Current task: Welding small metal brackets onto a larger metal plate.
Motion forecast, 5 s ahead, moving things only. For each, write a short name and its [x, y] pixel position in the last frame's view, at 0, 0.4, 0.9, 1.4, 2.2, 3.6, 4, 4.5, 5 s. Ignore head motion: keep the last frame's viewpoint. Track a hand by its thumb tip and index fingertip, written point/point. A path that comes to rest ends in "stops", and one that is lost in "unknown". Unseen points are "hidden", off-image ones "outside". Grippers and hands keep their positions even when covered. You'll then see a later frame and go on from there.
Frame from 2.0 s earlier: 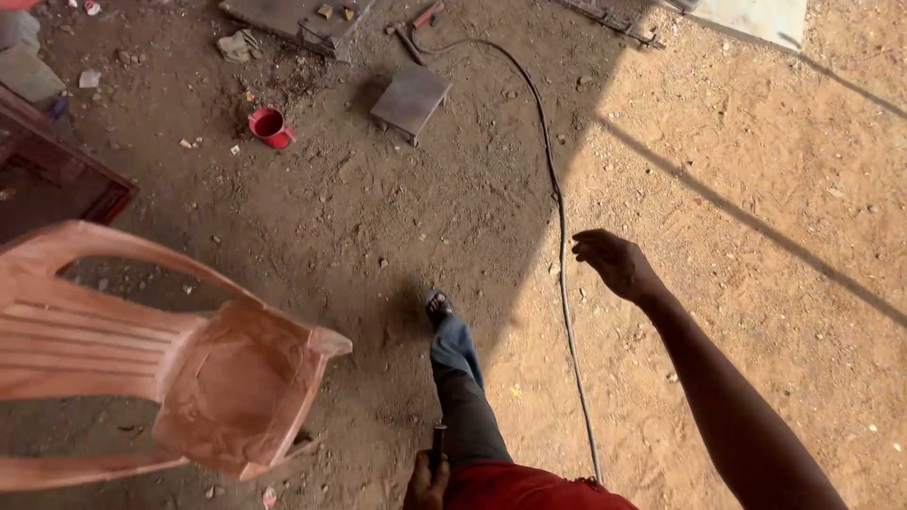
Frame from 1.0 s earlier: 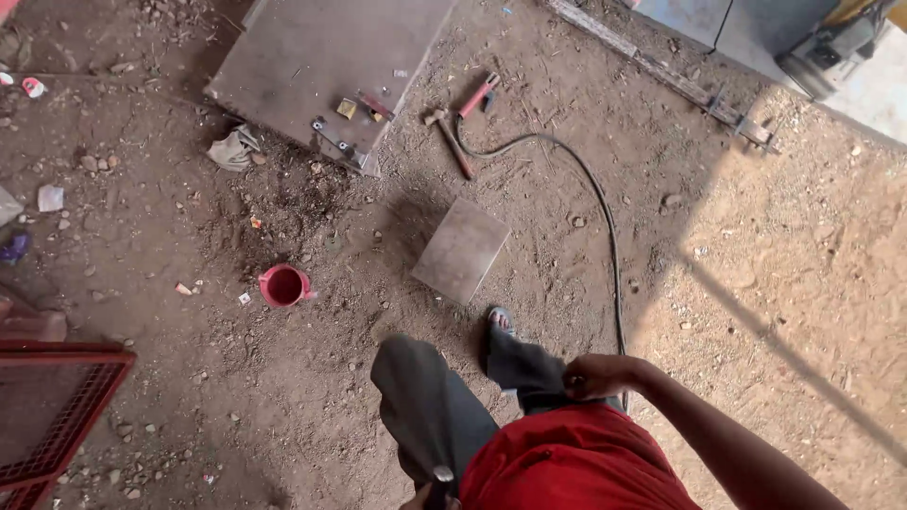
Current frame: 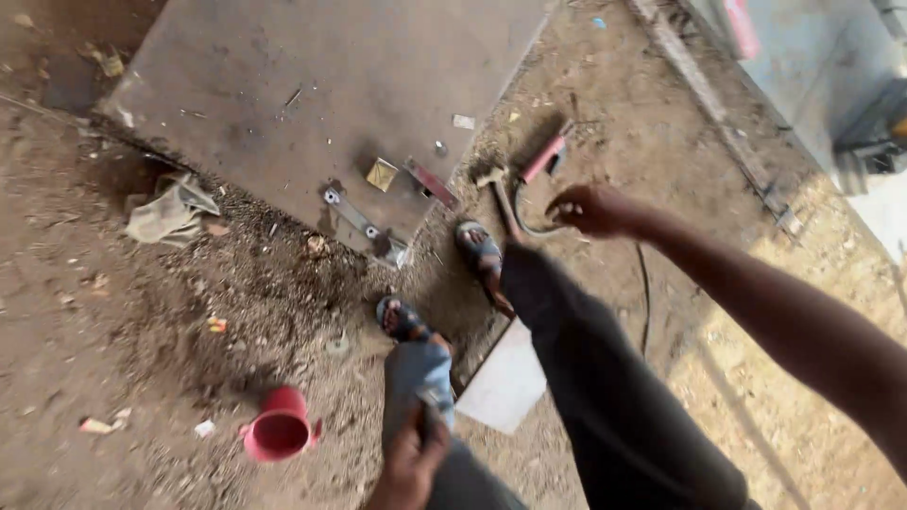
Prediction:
steel chisel: [427, 415] [346, 304] [333, 283] [412, 346] [389, 370] [392, 363] [399, 375] [371, 310] [346, 337]
red flat bracket with square tube stub: [431, 184] [431, 184] [431, 184] [431, 184] [415, 233] [418, 223] [430, 184] [422, 176] [422, 176]
small flat metal piece: [463, 122] [536, 180] [493, 187] [434, 327] [418, 359] [410, 351] [419, 364] [398, 298] [403, 304]
left hand: [444, 429]/[443, 417] [398, 309]/[392, 304] [384, 283]/[374, 307] [447, 326]/[441, 329] [428, 356]/[418, 354] [417, 352]/[416, 351] [421, 364]/[414, 360] [396, 303]/[385, 304] [380, 320]/[377, 335]
right hand: [557, 222]/[550, 213] [545, 199]/[539, 167] [514, 204]/[513, 198] [461, 314]/[463, 301] [473, 226]/[458, 223] [476, 188]/[463, 192] [485, 166]/[469, 163] [508, 204]/[499, 202] [416, 292]/[407, 285]

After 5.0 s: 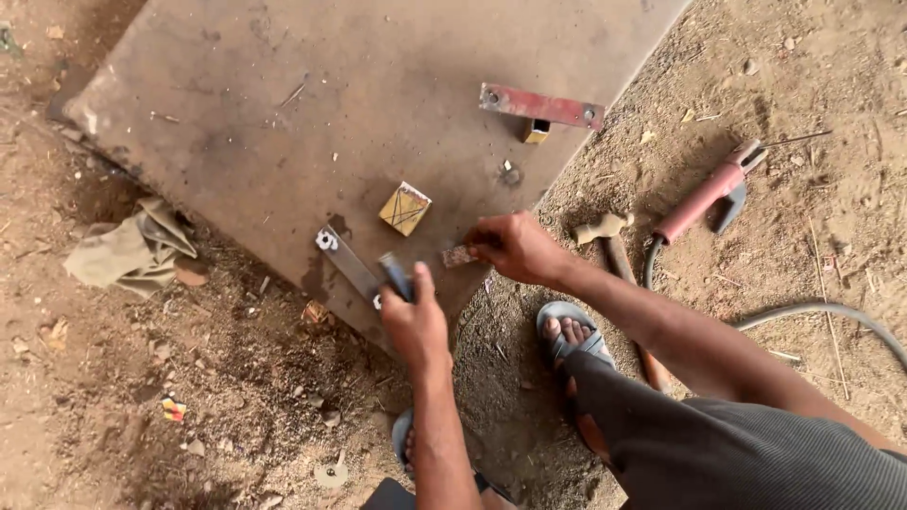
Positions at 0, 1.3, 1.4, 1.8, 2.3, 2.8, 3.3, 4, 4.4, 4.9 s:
steel chisel: [397, 276] [400, 252] [402, 248] [416, 250] [418, 246] [426, 232] [426, 222] [419, 221] [435, 230] [433, 219]
wooden-handled ball-peen hammer: [624, 276] [624, 276] [624, 276] [612, 260] [615, 279] [601, 274] [623, 229] [692, 89] [743, 86] [818, 82]
small flat metal piece: [461, 255] [437, 237] stops
left hand: [433, 268]/[426, 283] [423, 246]/[412, 239] [424, 245]/[415, 238] [437, 248]/[427, 241] [440, 243]/[427, 237] [448, 230]/[433, 227] [447, 222]/[428, 217] [441, 220]/[426, 216] [449, 230]/[436, 226] [453, 221]/[442, 217]
right hand: [474, 249]/[466, 240] [535, 284]/[520, 262] [557, 286]/[548, 268] [600, 297]/[600, 275] [627, 288]/[632, 262] [604, 303]/[611, 291] [582, 229]/[585, 217] [711, 230]/[700, 220] [603, 244]/[600, 246] [745, 186]/[742, 167]

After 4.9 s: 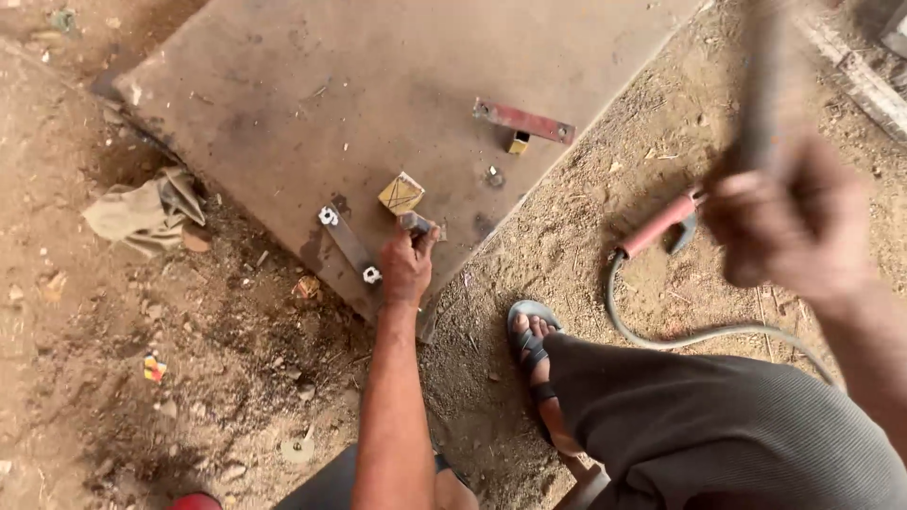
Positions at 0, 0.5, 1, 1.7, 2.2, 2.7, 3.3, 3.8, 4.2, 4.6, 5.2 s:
steel chisel: [415, 224] [433, 222] [414, 221] [406, 219] [421, 222] [390, 224] [444, 243] stops
wooden-handled ball-peen hammer: [765, 78] [789, 63] [816, 46] [549, 107] [778, 129] [544, 234] [576, 264] [541, 240] [496, 208] [491, 229] [520, 223]
small flat metal piece: [438, 232] [438, 232] [438, 232] [438, 232] [438, 232] [438, 232] [426, 225] [419, 221] [425, 223] [417, 223] [433, 223]
left hand: [435, 227]/[425, 223] [448, 227]/[435, 222] [435, 222]/[426, 217] [430, 225]/[422, 219] [440, 226]/[424, 221] [418, 222]/[406, 222] [425, 224]/[420, 203] [436, 223]/[431, 224] stops
right hand: [710, 186]/[707, 169] [597, 229]/[579, 233] [697, 178]/[694, 173] [607, 219]/[624, 201] [656, 203]/[666, 225] [574, 291]/[587, 286] [592, 307]/[594, 310] [588, 300]/[597, 294] [547, 263]/[569, 256] [550, 265]/[571, 260] [565, 275]/[584, 271]

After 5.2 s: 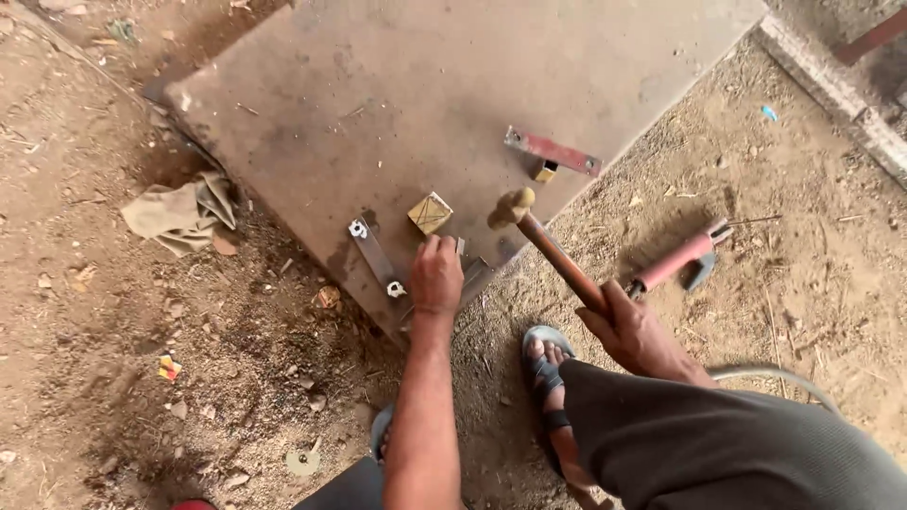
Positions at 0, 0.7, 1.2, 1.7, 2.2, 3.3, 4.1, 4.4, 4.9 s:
wooden-handled ball-peen hammer: [558, 259] [544, 249] [542, 245] [555, 300] stops
red flat bracket with square tube stub: [553, 152] [553, 152] [553, 152] [553, 152] [553, 152] [553, 152] [563, 194] [560, 196] [555, 191]
small flat metal piece: [458, 246] [462, 240] [462, 240] [499, 319] [504, 304] [444, 335] [443, 343] [442, 346] hidden
tiny broken-off metal strip: hidden hidden hidden hidden hidden [594, 219] [594, 191] [557, 222] [544, 206]
left hand: [450, 248]/[448, 245] [442, 253]/[444, 245] [451, 245]/[451, 237] [496, 318]/[487, 317] [496, 313]/[486, 316] [438, 322]/[433, 318] [510, 240]/[500, 195] [506, 245]/[488, 205] [501, 243]/[485, 208]
right hand: [581, 315]/[599, 313] [564, 294]/[580, 285] [560, 280]/[566, 291] [510, 304]/[508, 312] [506, 311]/[507, 304] [600, 224]/[595, 219] [591, 201]/[590, 188] [568, 224]/[559, 218] [545, 218]/[549, 200]

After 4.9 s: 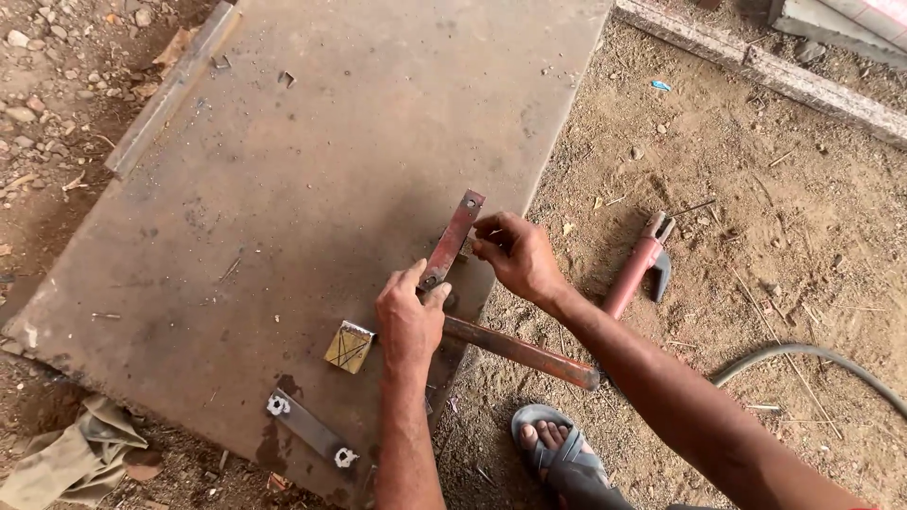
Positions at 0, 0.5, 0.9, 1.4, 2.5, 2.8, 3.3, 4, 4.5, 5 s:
red flat bracket with square tube stub: [453, 238] [450, 243] [450, 245] [449, 247] [445, 245] [439, 240] [433, 241] [433, 245] [450, 241] [450, 241]
tiny broken-off metal strip: [473, 238] [466, 256] [465, 257] [464, 260] [460, 256] [453, 254] [452, 256] [450, 257] [469, 249] [497, 224]
left hand: [446, 288]/[420, 261] [446, 291]/[421, 267] [448, 296]/[422, 272] [446, 299]/[421, 273] [441, 294]/[415, 270] [437, 290]/[413, 270] [433, 292]/[408, 270] [422, 299]/[399, 277] [407, 359]/[391, 341] [377, 412]/[363, 393]
right hand: [478, 249]/[476, 231] [464, 264]/[481, 239] [465, 264]/[482, 240] [462, 267]/[481, 241] [458, 265]/[480, 241] [452, 261]/[469, 237] [453, 264]/[458, 236] [448, 262]/[456, 243] [467, 257]/[476, 239] [498, 229]/[513, 207]

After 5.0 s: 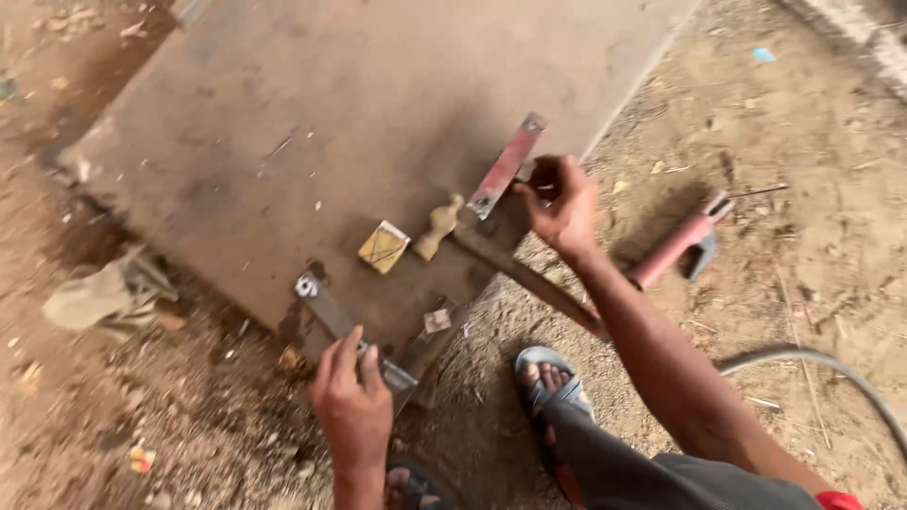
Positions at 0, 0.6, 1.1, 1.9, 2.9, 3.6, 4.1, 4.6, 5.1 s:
red flat bracket with square tube stub: [506, 166] [506, 166] [506, 166] [506, 166] [258, 176] [262, 161] [246, 121] [235, 114] hidden
left hand: [375, 349]/[363, 329] [415, 350]/[408, 317] [397, 359]/[397, 352] [348, 342]/[343, 333] [276, 211]/[264, 201] [278, 205]/[272, 196] [266, 189]/[261, 167] [335, 188]/[321, 165] [570, 167]/[568, 131]
right hand: [520, 185]/[539, 163] outside outside [820, 272]/[814, 264] [449, 350]/[449, 335] [465, 349]/[461, 336] [474, 303]/[472, 290] [611, 197]/[607, 196] [729, 122]/[749, 107]

